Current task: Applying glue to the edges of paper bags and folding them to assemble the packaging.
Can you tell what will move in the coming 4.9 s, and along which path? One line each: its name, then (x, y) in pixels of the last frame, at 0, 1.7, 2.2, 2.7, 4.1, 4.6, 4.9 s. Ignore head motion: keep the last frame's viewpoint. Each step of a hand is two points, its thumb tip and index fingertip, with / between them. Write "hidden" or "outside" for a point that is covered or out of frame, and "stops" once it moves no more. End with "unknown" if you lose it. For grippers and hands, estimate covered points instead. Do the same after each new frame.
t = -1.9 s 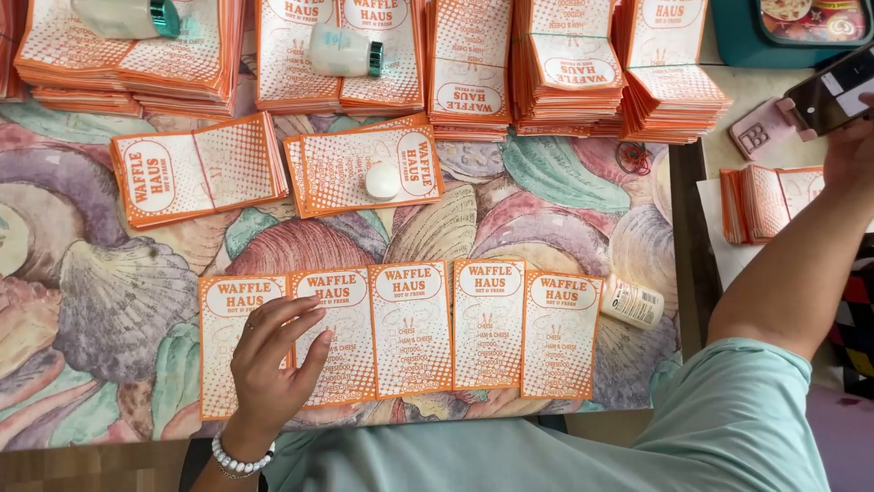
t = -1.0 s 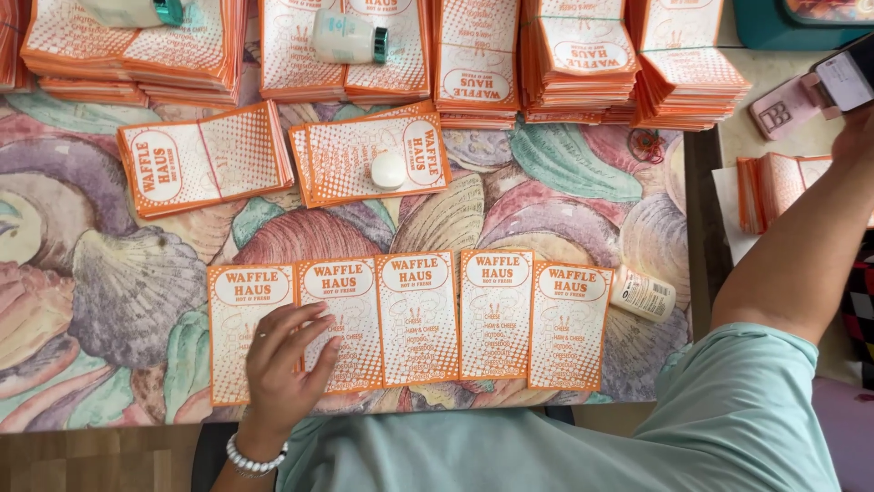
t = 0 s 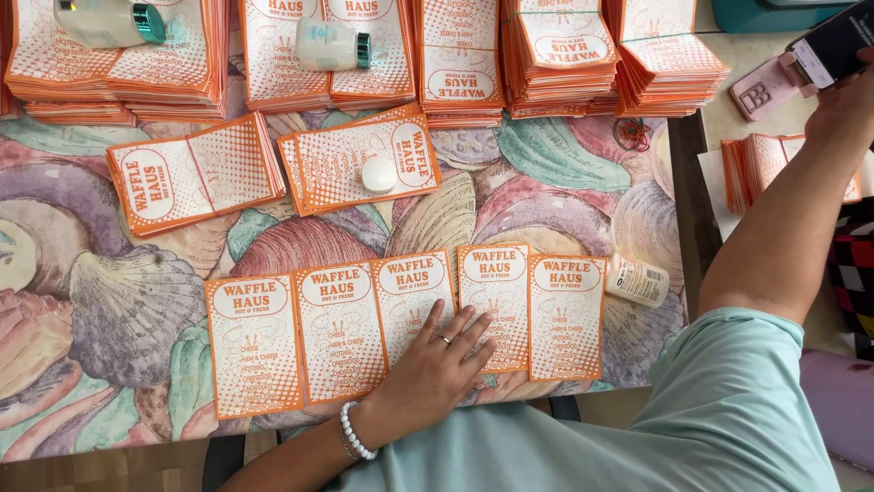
white glue bottle with red tip: (635, 280) (635, 280) (635, 280) (635, 280) (703, 322) (726, 370) (651, 405)
left hand: (482, 378)/(495, 343) (480, 382)/(495, 355) (482, 382)/(494, 360) (439, 372)/(449, 321) (564, 369)/(564, 376) (571, 338)/(580, 330) (563, 335)/(577, 303)

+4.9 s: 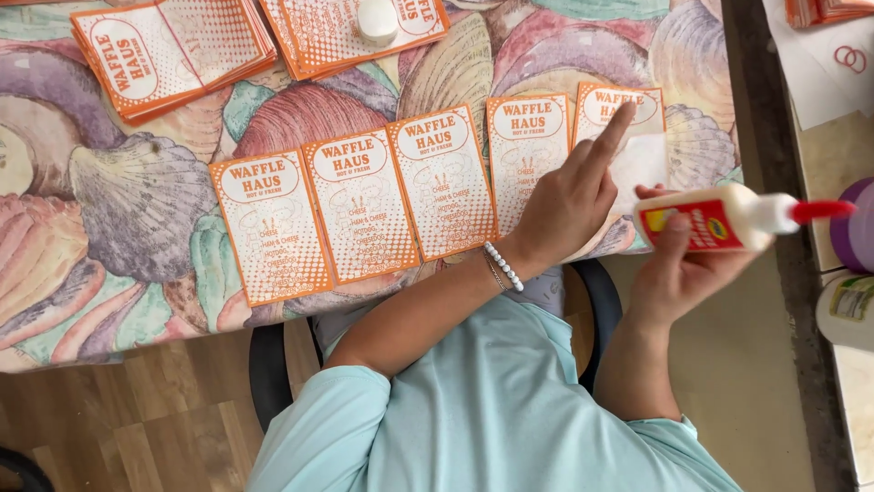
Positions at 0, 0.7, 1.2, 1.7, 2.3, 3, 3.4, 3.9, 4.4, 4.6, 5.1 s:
white glue bottle with red tip: (713, 221) (665, 195) (639, 207) (713, 206) (609, 232) (582, 223) (601, 220) (639, 216) (599, 219) (620, 217) (687, 212)
orange and white Waffle Haus paper bag: (623, 153) (586, 151) (580, 153) (579, 157) (577, 163) (575, 161) (576, 165) (577, 167) (577, 169) stops
left hand: (607, 173)/(626, 114) (560, 244)/(533, 206) (544, 289)/(546, 211) (517, 288)/(516, 231) (512, 292)/(514, 236) (507, 292)/(517, 234) stops
right hand: (684, 213)/(762, 201) (645, 196)/(680, 197) (616, 212)/(653, 197) (684, 210)/(740, 200) (608, 237)/(648, 221) (581, 222)/(616, 210) (601, 223)/(636, 209) (643, 214)/(676, 207) (597, 217)/(633, 207) (623, 213)/(658, 209) (693, 203)/(719, 205)

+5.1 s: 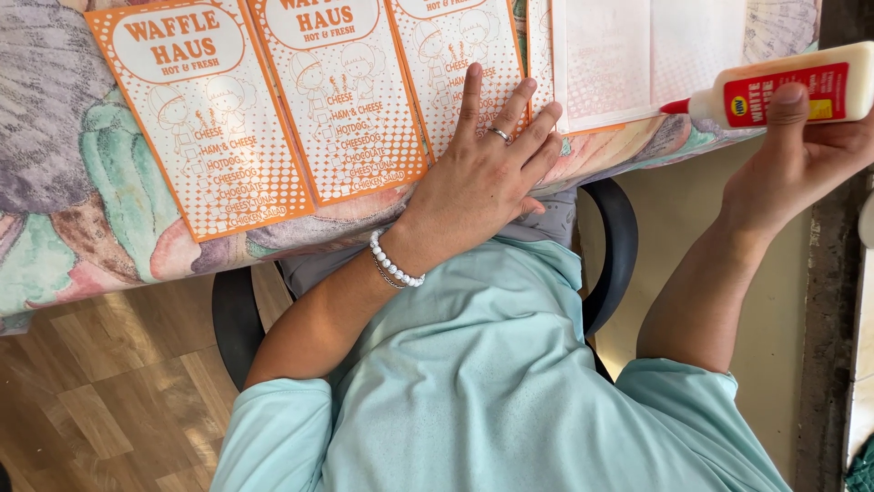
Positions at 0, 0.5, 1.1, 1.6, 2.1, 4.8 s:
white glue bottle with red tip: (785, 93) (826, 83) (777, 96) (664, 57) outside (769, 110)
orange and white Waffle Haus paper bag: (649, 45) (651, 46) (647, 47) (621, 22) (612, 69) (649, 40)
right hand: (793, 81)/(824, 84) (866, 73)/outside (816, 88)/(848, 72) (668, 52)/(703, 38) outside (766, 68)/(779, 80)

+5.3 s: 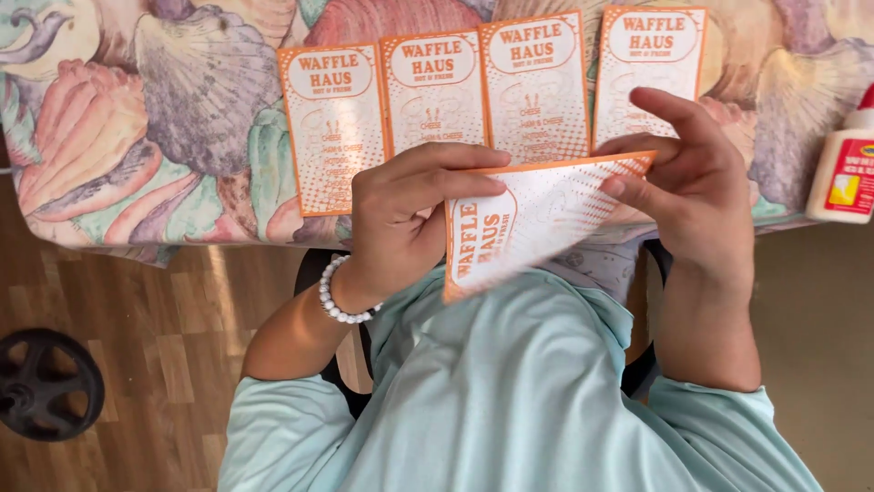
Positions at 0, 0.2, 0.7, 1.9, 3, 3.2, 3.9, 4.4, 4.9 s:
orange and white Waffle Haus paper bag: (535, 216) (547, 227) (592, 218) (591, 232) (564, 212) (562, 227) (541, 201) (576, 201) (583, 184)
left hand: (469, 180)/(501, 192) (430, 258)/(474, 169) (556, 209)/(546, 204) (540, 200)/(539, 186) (505, 203)/(511, 195) (518, 230)/(526, 220) (460, 163)/(458, 151) (550, 175)/(542, 122) (482, 144)/(479, 139)
right hand: (610, 193)/(646, 95) (613, 218)/(664, 97) (640, 213)/(758, 104) (649, 194)/(759, 138) (757, 230)/(749, 216) (560, 240)/(651, 205) (665, 206)/(768, 101) (631, 183)/(706, 77) (705, 169)/(812, 112)

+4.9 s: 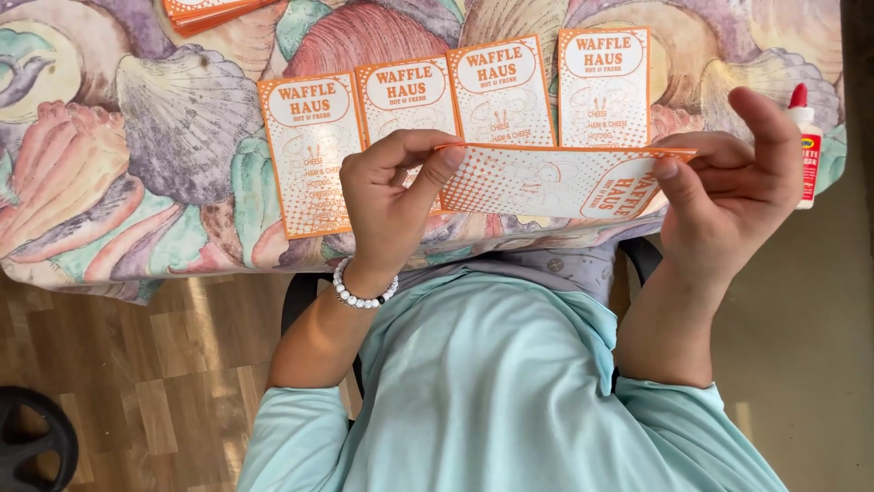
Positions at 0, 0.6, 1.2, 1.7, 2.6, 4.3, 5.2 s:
orange and white Waffle Haus paper bag: (553, 180) (553, 185) (524, 182) (495, 192) (491, 184) (454, 190) (502, 214)
left hand: (456, 148)/(453, 145) (442, 166)/(445, 159) (473, 169)/(479, 168) (416, 149)/(424, 153) (397, 166)/(405, 163) (331, 183)/(335, 178) (343, 246)/(351, 230)
right hand: (662, 159)/(746, 100) (678, 157)/(764, 105) (560, 178)/(601, 118) (691, 106)/(685, 66) (651, 96)/(642, 92) (731, 129)/(738, 125) (654, 152)/(677, 142)

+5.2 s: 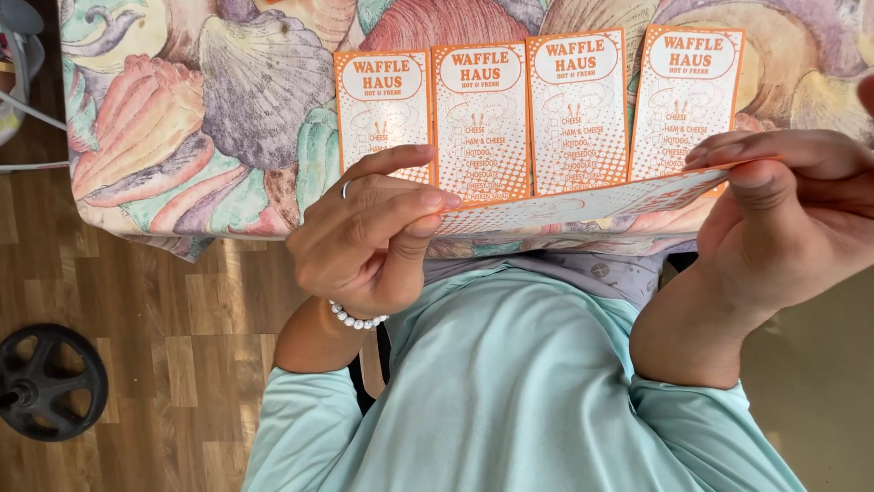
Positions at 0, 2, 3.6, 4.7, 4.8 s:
orange and white Waffle Haus paper bag: (580, 204) (583, 190) (603, 181) (765, 229) (842, 126)
left hand: (424, 215)/(433, 199) (445, 158)/(445, 157) (497, 168)/(501, 164) (578, 226)/(604, 240) (589, 227)/(597, 245)
right hand: (750, 157)/(774, 149) (804, 140)/(790, 134) (639, 189)/(670, 107) (746, 187)/(769, 145) (832, 127)/(864, 95)

